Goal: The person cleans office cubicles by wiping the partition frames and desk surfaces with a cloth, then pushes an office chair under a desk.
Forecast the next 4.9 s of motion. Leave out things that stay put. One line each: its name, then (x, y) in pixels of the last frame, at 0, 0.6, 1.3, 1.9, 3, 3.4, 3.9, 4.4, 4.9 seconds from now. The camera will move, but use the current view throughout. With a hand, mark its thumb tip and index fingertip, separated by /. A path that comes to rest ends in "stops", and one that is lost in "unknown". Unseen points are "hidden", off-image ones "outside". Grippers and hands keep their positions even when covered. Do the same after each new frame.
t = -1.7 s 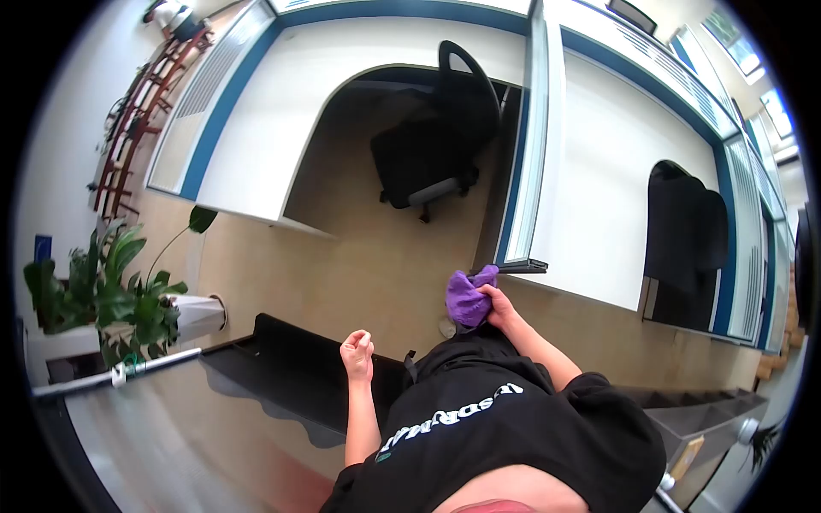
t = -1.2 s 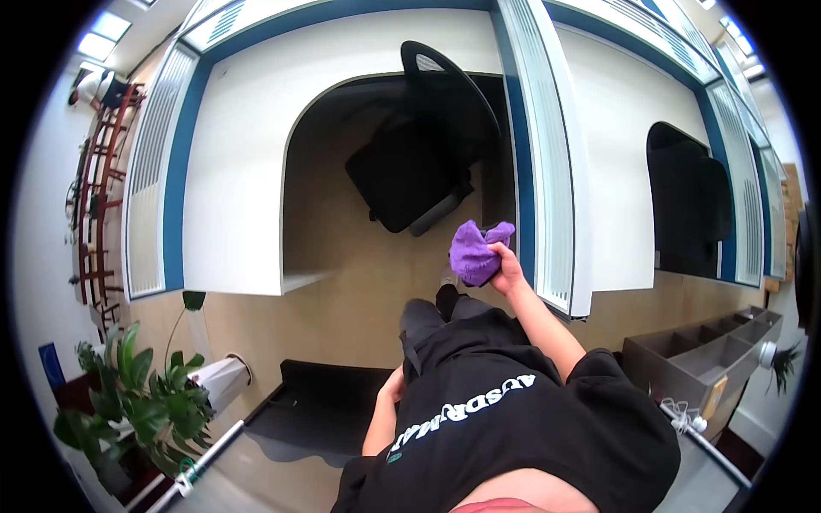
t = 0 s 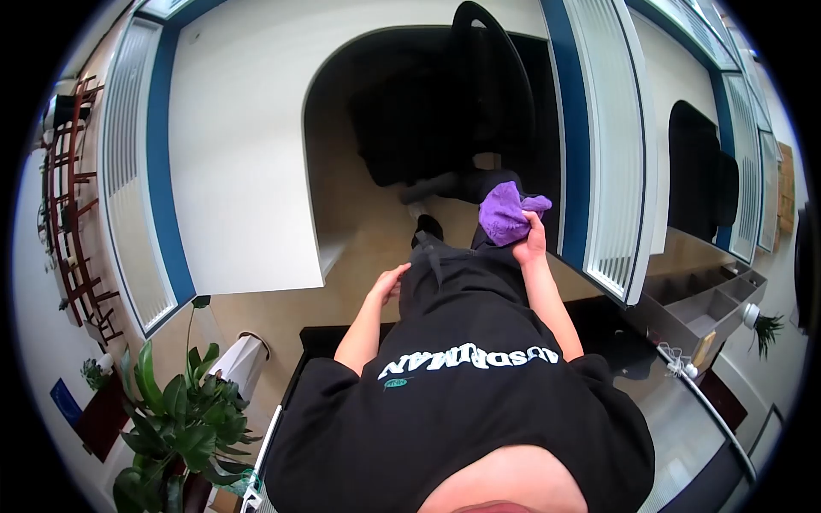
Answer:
purple cleaning cloth: (508, 213) (535, 165) (541, 79) (537, 52) (531, 40) outside outside outside outside
black office chair: (439, 113) (407, 98) (406, 112) (390, 93) (379, 69) (373, 57) stops
left hand: (408, 261)/(409, 274) (465, 136)/(443, 109) (453, 151)/(453, 127) (390, 113)/(398, 92) (366, 62)/(373, 45) outside outside outside outside
right hand: (525, 210)/(516, 201) (552, 159)/(543, 153) (556, 72)/(540, 67) (553, 48)/(539, 44) (548, 36)/(533, 32) outside outside outside outside

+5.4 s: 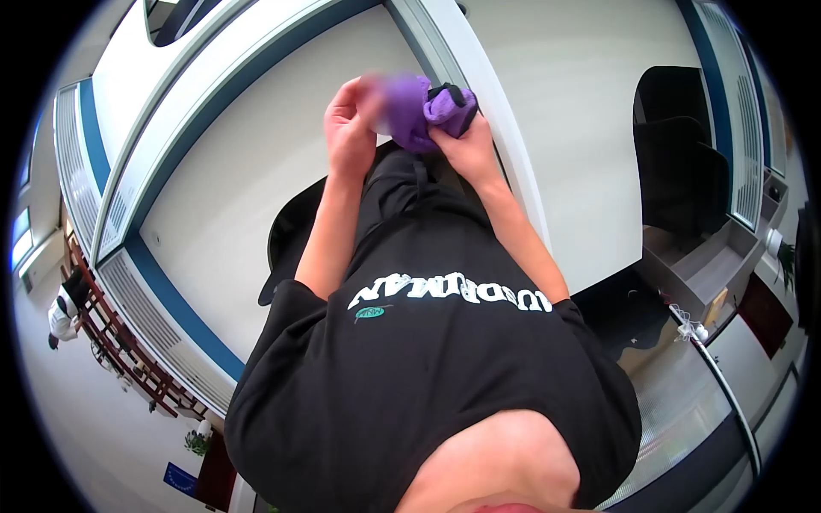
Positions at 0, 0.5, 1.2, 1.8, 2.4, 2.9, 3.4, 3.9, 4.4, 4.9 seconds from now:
purple cleaning cloth: (419, 110) (374, 45) outside (379, 1) outside outside (428, 50) (445, 76) (468, 131) (509, 253)
left hand: (372, 101)/(374, 75) (378, 43)/(373, 25) outside outside outside outside (429, 42)/(416, 43) (458, 74)/(443, 72) (482, 136)/(466, 130) (516, 250)/(505, 247)
right hand: (428, 123)/(432, 105) (375, 57)/(378, 53) (390, 70)/(382, 61) (393, 80)/(382, 72) (401, 73)/(391, 69) (400, 86)/(390, 81) (425, 115)/(418, 114) (581, 252)/(577, 246) (581, 303)/(581, 299) (577, 367)/(578, 363)

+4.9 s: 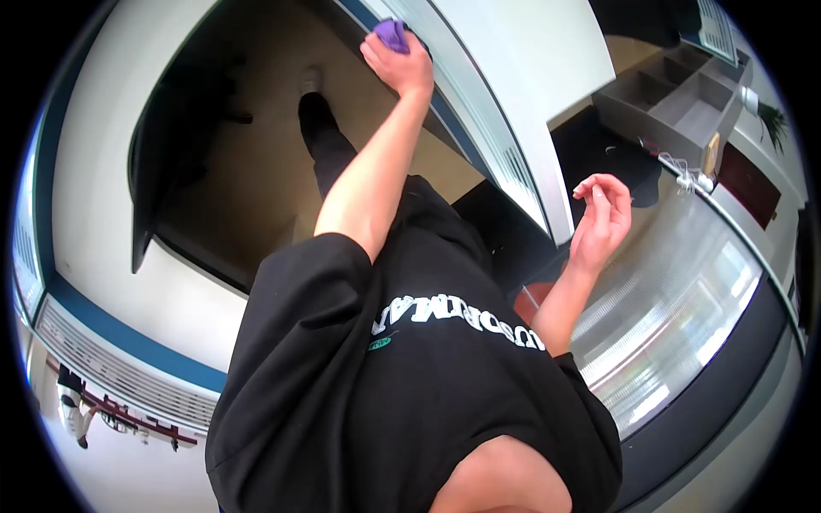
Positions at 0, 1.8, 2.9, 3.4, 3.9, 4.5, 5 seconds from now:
purple cleaning cloth: (394, 37) (495, 184) (488, 177) (490, 179) (490, 179) (498, 188) (500, 189)
left hand: (404, 29)/(383, 30) (507, 189)/(488, 171) (506, 187)/(479, 163) (504, 188)/(480, 167) (505, 189)/(479, 163) (510, 204)/(484, 176) (508, 201)/(484, 179)

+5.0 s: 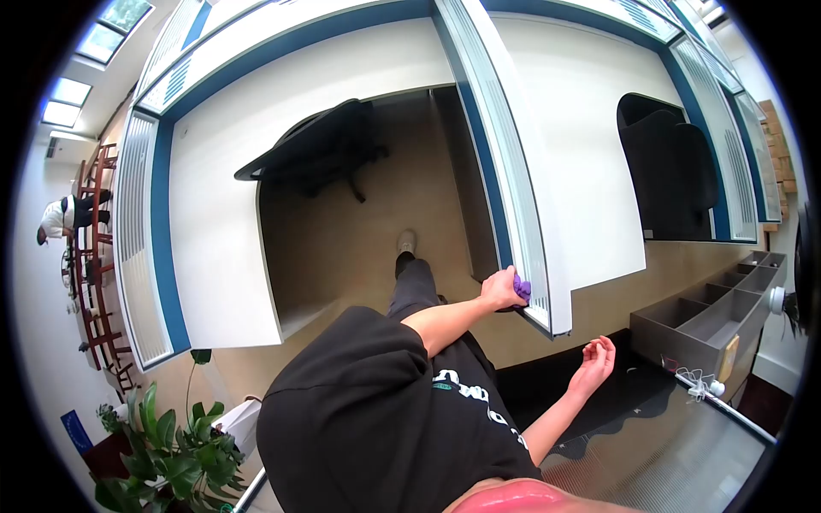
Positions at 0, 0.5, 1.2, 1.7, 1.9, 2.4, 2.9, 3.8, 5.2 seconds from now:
purple cleaning cloth: (521, 290) (501, 182) (454, 47) (429, 4) outside outside outside outside outside
left hand: (524, 302)/(512, 278) (505, 194)/(488, 176) (463, 48)/(449, 47) outside/(432, 3) outside outside outside outside outside
right hand: (601, 343)/(603, 336) (590, 244)/(592, 235) (553, 62)/(552, 58) (511, 7)/(510, 5) (512, 2)/(511, 1) (507, 5)/(506, 4) (529, 17)/(527, 15) (528, 32)/(526, 30) outside

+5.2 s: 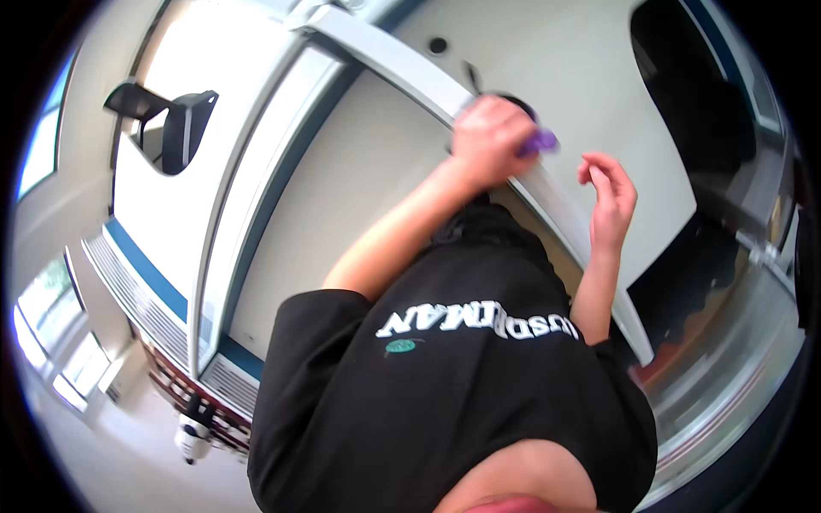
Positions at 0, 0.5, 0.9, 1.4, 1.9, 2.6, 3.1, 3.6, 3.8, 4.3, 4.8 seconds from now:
purple cleaning cloth: (529, 133) (409, 43) (597, 228) (660, 325) (656, 355) (649, 275) (300, 34) (244, 113) (204, 199) (282, 38) (200, 170)
left hand: (527, 141)/(528, 129) (422, 48)/(406, 44) (607, 238)/(607, 228) (655, 333)/(664, 327) (649, 360)/(653, 362) (640, 279)/(656, 279) (291, 40)/(278, 18) (243, 118)/(231, 110) (202, 194)/(196, 193) (274, 44)/(255, 52) (202, 155)/(193, 159)
right hand: (596, 170)/(586, 159) (465, 260)/(442, 248) (577, 300)/(564, 282) (633, 373)/(638, 364) (609, 397)/(615, 389) (647, 366)/(647, 355) (546, 268)/(531, 260) (429, 159)/(413, 159) (407, 133)/(392, 137) (400, 45)/(385, 53) (325, 92)/(319, 103)

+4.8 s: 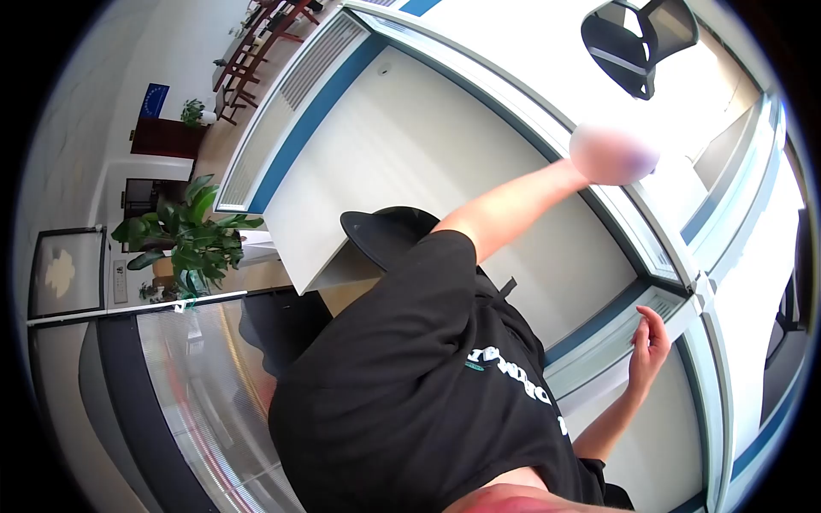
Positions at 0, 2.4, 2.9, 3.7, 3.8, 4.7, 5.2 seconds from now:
purple cleaning cloth: (635, 162) (352, 18) (370, 37) (379, 42) (379, 44) (398, 47) (501, 107)
left hand: (648, 175)/(648, 161) (344, 0)/outside (366, 25)/(361, 27) (374, 24)/(373, 26) (375, 26)/(376, 27) (394, 34)/(390, 37) (501, 96)/(498, 103)
right hand: (646, 318)/(642, 308) (580, 106)/(592, 109) (586, 112)/(601, 124) (580, 110)/(594, 127) (573, 103)/(584, 122) (571, 99)/(580, 118) (581, 108)/(586, 116)

